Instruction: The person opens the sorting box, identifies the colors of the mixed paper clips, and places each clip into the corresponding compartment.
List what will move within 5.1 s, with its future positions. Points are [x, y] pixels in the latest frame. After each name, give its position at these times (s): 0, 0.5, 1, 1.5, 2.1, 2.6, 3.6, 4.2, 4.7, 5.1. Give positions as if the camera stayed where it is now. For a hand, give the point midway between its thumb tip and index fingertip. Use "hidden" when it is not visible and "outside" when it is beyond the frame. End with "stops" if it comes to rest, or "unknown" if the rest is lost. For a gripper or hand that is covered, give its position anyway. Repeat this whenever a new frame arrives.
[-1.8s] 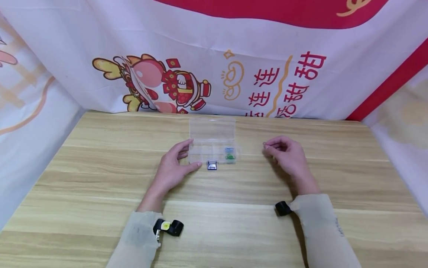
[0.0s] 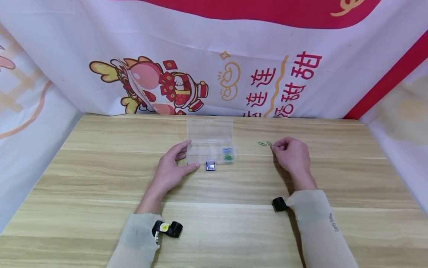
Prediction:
green paper clip: [270, 144] [273, 142] [271, 138] [273, 136] [266, 137] [250, 143] [235, 148] [229, 153] hidden hidden
right hand: [271, 147] [272, 143] [270, 139] [272, 136] [264, 137] [250, 143] [237, 149] [229, 153] [235, 150] [245, 146]

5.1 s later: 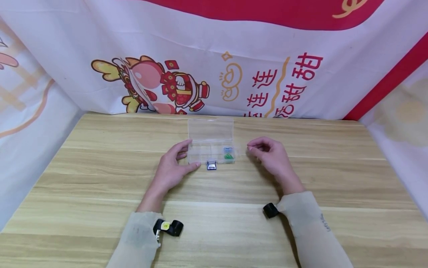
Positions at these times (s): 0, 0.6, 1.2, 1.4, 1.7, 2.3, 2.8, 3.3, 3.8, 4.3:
green paper clip: [263, 144] [263, 144] [261, 143] [261, 144] [262, 144] [261, 145] [261, 141] [259, 138] [252, 142] [242, 146]
right hand: [246, 146] [264, 143] [263, 144] [262, 144] [263, 145] [263, 145] [262, 142] [260, 139] [253, 142] [244, 146]

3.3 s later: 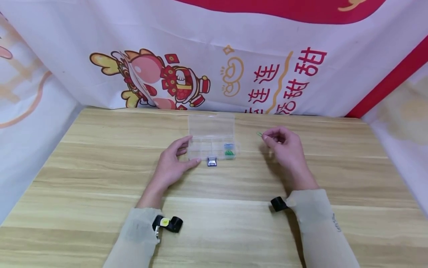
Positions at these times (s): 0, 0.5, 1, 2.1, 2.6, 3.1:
green paper clip: [260, 135] [253, 139] [243, 142] [231, 148] hidden hidden
right hand: [261, 136] [254, 139] [245, 143] [233, 147] [234, 150] unknown

